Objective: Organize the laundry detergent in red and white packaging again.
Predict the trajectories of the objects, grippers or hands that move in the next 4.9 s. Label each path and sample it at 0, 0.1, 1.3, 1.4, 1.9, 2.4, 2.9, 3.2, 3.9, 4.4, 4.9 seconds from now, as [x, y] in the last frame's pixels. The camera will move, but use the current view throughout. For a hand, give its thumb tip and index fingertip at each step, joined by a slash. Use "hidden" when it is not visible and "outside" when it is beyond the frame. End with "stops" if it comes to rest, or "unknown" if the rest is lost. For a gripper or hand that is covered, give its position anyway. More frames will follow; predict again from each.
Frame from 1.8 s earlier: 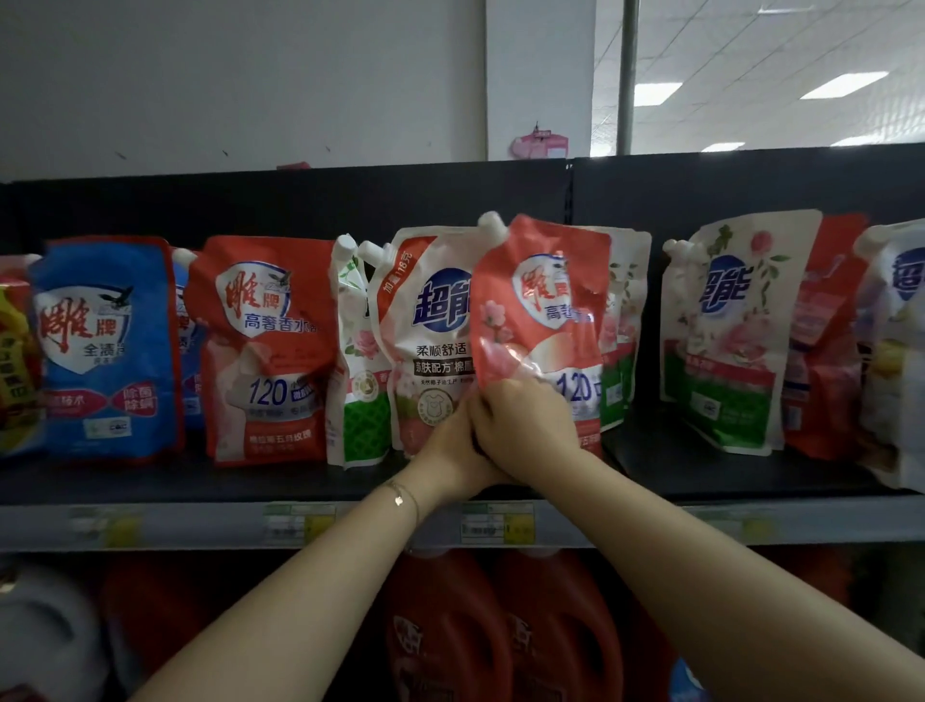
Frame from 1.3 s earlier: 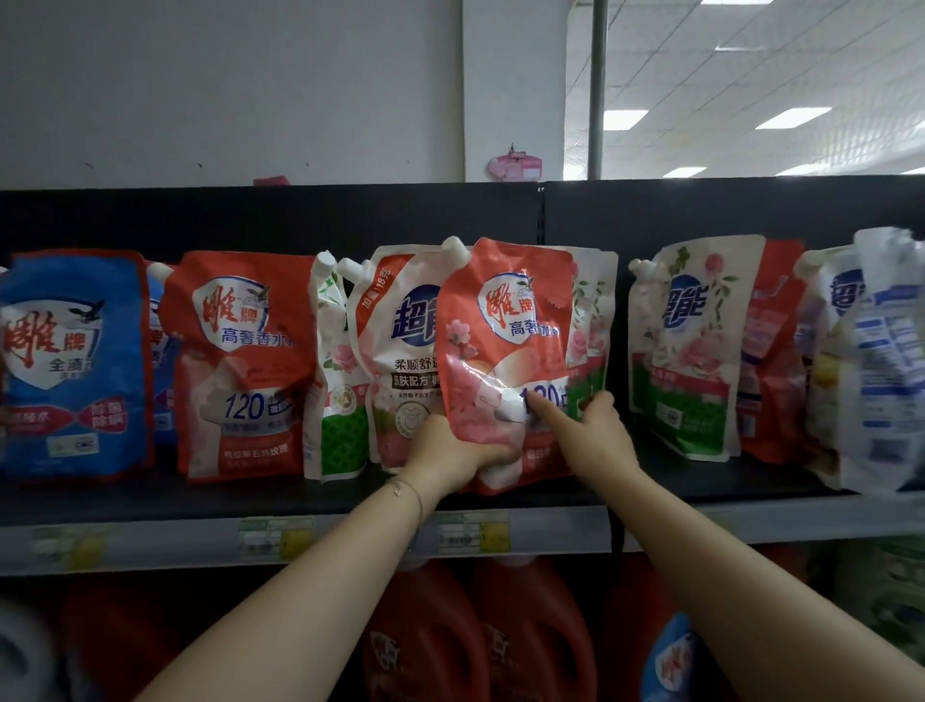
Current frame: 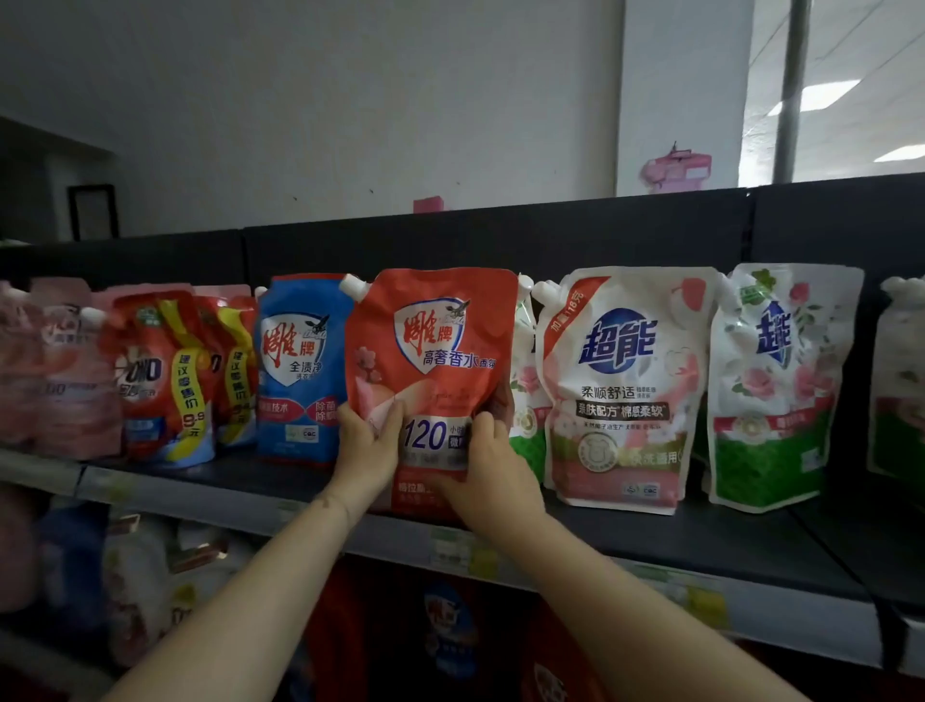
red detergent pouch: outside outside outside outside outside outside outside outside outside [727, 396] [483, 376]
white and green floral detergent pouch: [899, 384] [899, 384] [899, 384] [899, 384] [899, 384] outside [913, 404] stops
left hand: [398, 399]/[363, 398] [390, 383]/[359, 400] [498, 439]/[488, 432] [551, 435]/[540, 431] [901, 472]/[882, 465] outside outside outside outside [686, 353]/[683, 360] [420, 320]/[427, 325]
right hand: [425, 470]/[465, 434] [430, 481]/[465, 436] [516, 441]/[537, 424] [565, 436]/[585, 419] [903, 476]/outside outside outside outside outside [761, 451]/[803, 426] [468, 492]/[567, 364]

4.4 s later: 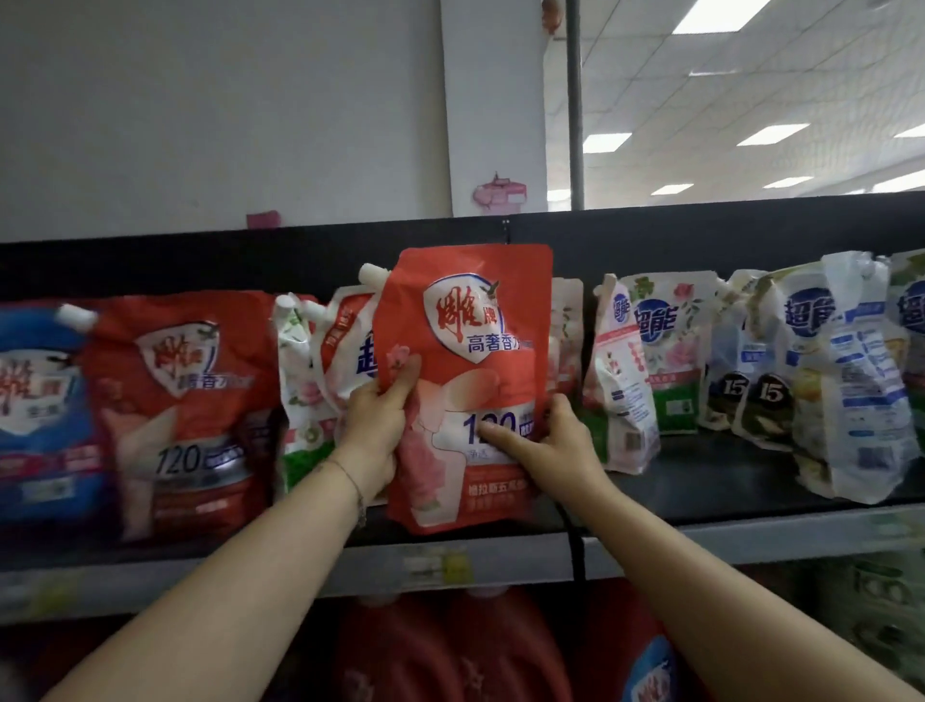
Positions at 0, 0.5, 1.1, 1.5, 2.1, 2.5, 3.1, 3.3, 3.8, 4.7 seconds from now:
red detergent pouch: [465, 388] [238, 396] [199, 399] [192, 405] [162, 418] [136, 420] stops
white and pink detergent pouch: [354, 362] [354, 362] [354, 362] [354, 362] [354, 362] [354, 362] [354, 362] [384, 390] [387, 390] [435, 387]
left hand: [423, 355]/[427, 361] [153, 345]/[179, 350] [122, 352]/[156, 360] [114, 368]/[149, 379] [72, 399]/[104, 428] [69, 471]/[48, 486] [352, 463]/[318, 432] [392, 448]/[338, 457] [389, 443]/[358, 447] [417, 461]/[407, 469]
right hand: [481, 429]/[520, 405] [215, 514]/[329, 375] [172, 513]/[187, 389] [164, 514]/[182, 399] [143, 518]/[139, 417] [149, 511]/[166, 425] [400, 468]/[417, 441] [413, 464]/[459, 456] [395, 467]/[449, 441] [449, 462]/[479, 437]

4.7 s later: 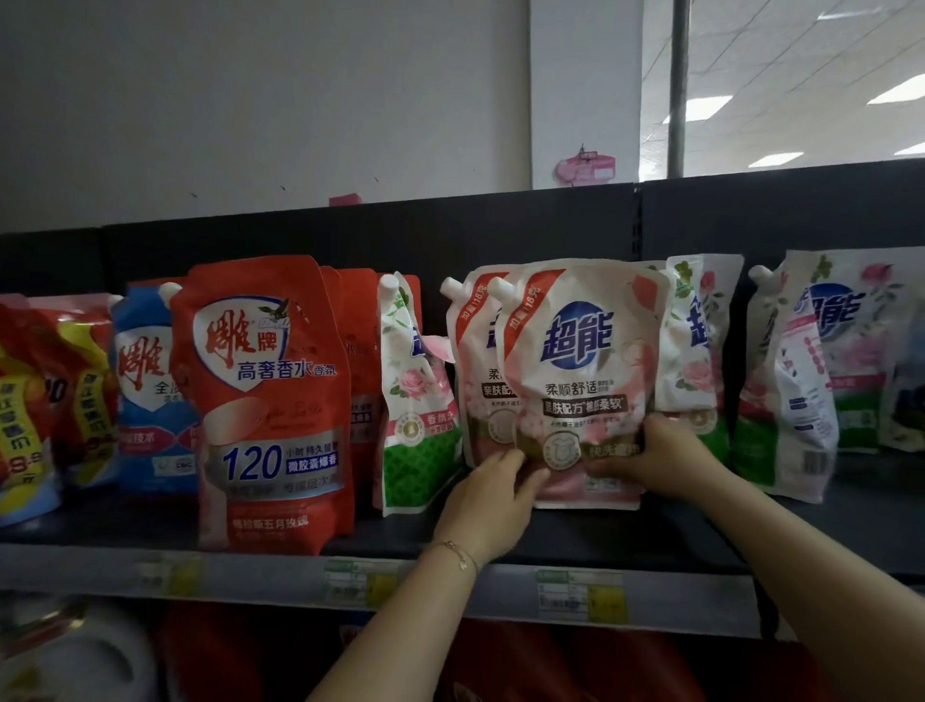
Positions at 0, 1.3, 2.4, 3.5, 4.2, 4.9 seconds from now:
white and pink detergent pouch: [578, 384] [543, 384] [533, 382] [530, 385] [514, 387] [514, 387]
white and green floral detergent pouch: [418, 395] [426, 386] [420, 365] [373, 279] [687, 314] [712, 394]
left hand: [547, 467]/[530, 473] [432, 462]/[396, 451] [376, 369]/[393, 398] [239, 253]/[260, 319] [583, 319]/[606, 347] [724, 454]/[670, 412]
right hand: [581, 470]/[609, 441] [563, 472]/[600, 436] [543, 466]/[546, 377] [535, 430]/[551, 388] [703, 436]/[712, 358] [741, 468]/[772, 398]

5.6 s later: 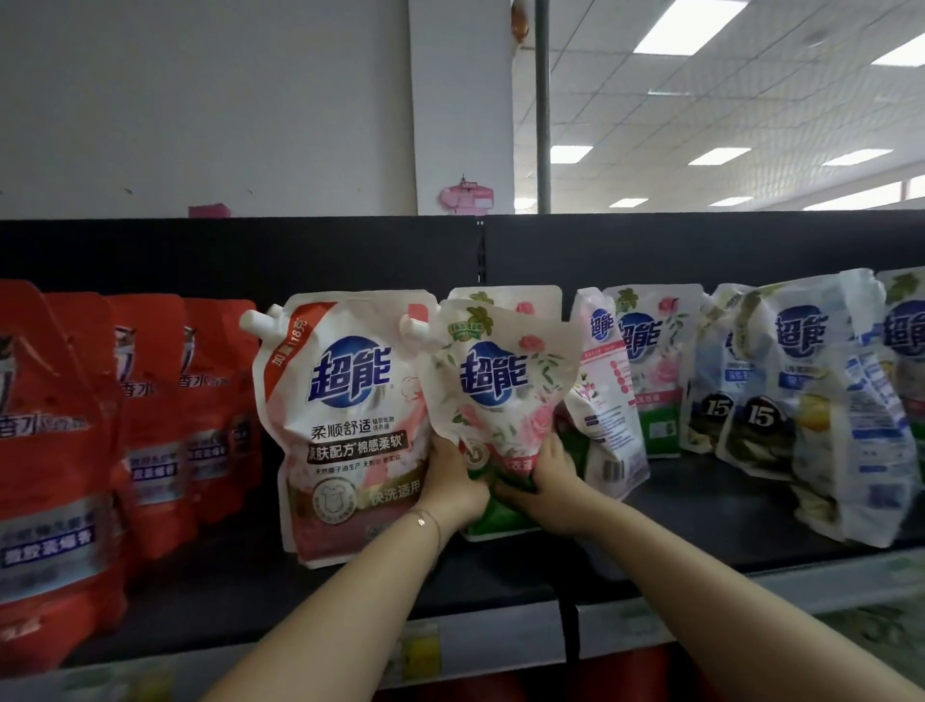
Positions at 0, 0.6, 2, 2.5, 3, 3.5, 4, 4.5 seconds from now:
white and green floral detergent pouch: [503, 414] [528, 404] [518, 399] [526, 400] [527, 400] [527, 397] [617, 396] [617, 396]
white and green floral detergent pouch: [604, 394] [604, 394] [604, 394] [677, 373] [671, 388] [700, 393] [732, 408] [745, 413]
left hand: [492, 473]/[457, 420] [520, 478]/[458, 432] [554, 497]/[528, 399] [543, 495]/[530, 422] [544, 477]/[534, 441] [558, 478]/[539, 423] [685, 534]/[633, 457] [712, 515]/[666, 455]
right hand: [487, 487]/[544, 404] [553, 442]/[585, 411] [550, 439]/[582, 387] [577, 420]/[583, 409] [602, 409]/[645, 433] [620, 394]/[646, 433] [612, 416]/[637, 453] [643, 462]/[681, 448]

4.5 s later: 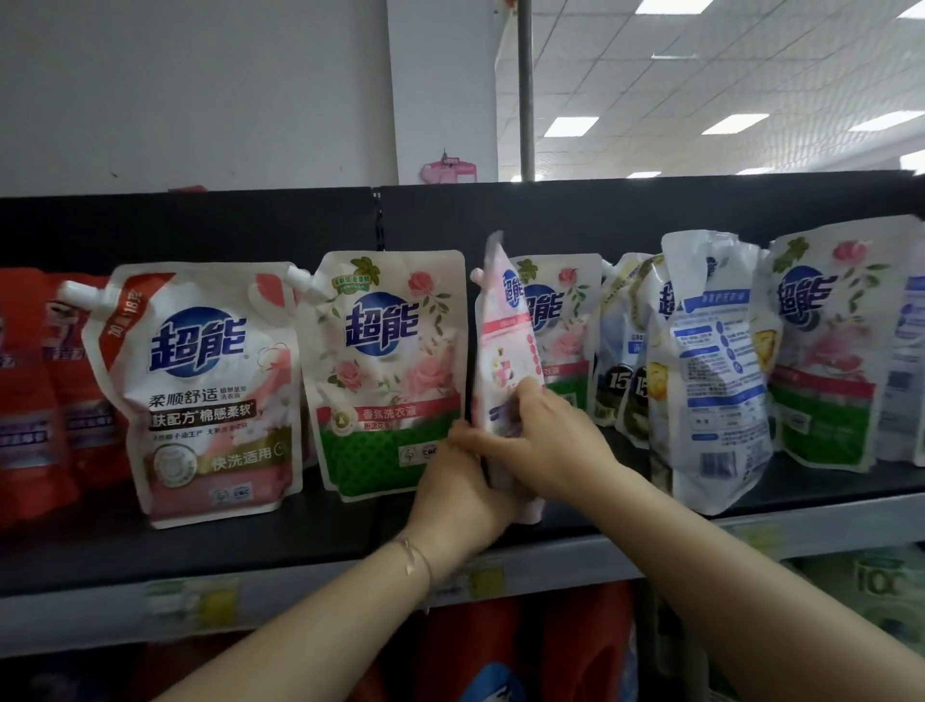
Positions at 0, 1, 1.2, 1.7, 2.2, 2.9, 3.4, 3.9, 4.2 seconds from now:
white and green floral detergent pouch: [507, 376] [440, 322] [371, 370] [376, 387] stops
white and green floral detergent pouch: [835, 344] [835, 344] [835, 344] [835, 344] [835, 344] [839, 337] [820, 347] [869, 329] [844, 354]
left hand: [534, 481]/[501, 423] [459, 415]/[379, 353] [404, 434]/[299, 387] [394, 466]/[298, 418] [532, 491]/[523, 470] [753, 461]/[651, 404] [738, 458]/[663, 406] [746, 463]/[662, 410] [718, 451]/[673, 454]
right hand: [453, 428]/[512, 416] [515, 308]/[485, 321] [432, 341]/[421, 385] [455, 404]/[466, 431] [564, 460]/[572, 468] [827, 390]/[838, 432] [832, 379]/[846, 414] [875, 350]/[899, 406] [871, 395]/[919, 465]

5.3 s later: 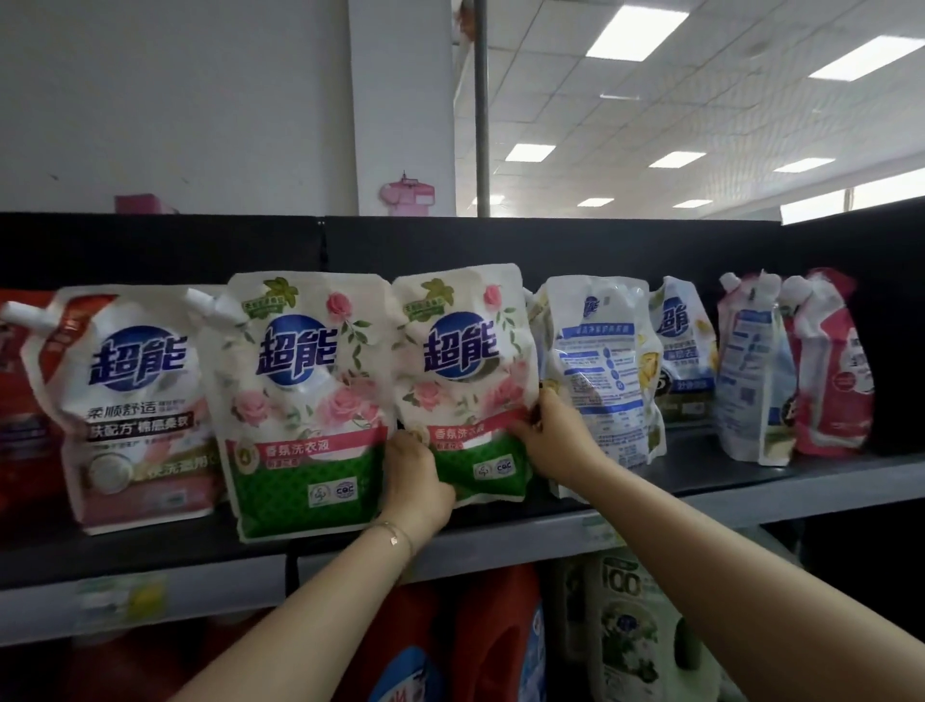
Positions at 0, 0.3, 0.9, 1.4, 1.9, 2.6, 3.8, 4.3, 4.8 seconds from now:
white and green floral detergent pouch: [303, 405] [303, 405] [303, 405] [303, 405] [309, 398] [443, 383] [457, 378] [464, 377] [482, 379]
left hand: [460, 485]/[419, 437] [464, 483]/[424, 424] [438, 469]/[449, 463] [458, 464]/[460, 455] [384, 436]/[381, 443] [447, 460]/[431, 404] [449, 454]/[430, 401] [460, 455]/[441, 428] [590, 455]/[562, 398]
right hand: [507, 419]/[518, 402] [500, 470]/[503, 443] [467, 475]/[458, 466] [480, 449]/[473, 430] [386, 449]/[379, 451] [500, 417]/[512, 409] [470, 462]/[465, 436] [494, 440]/[496, 442] [577, 418]/[598, 444]

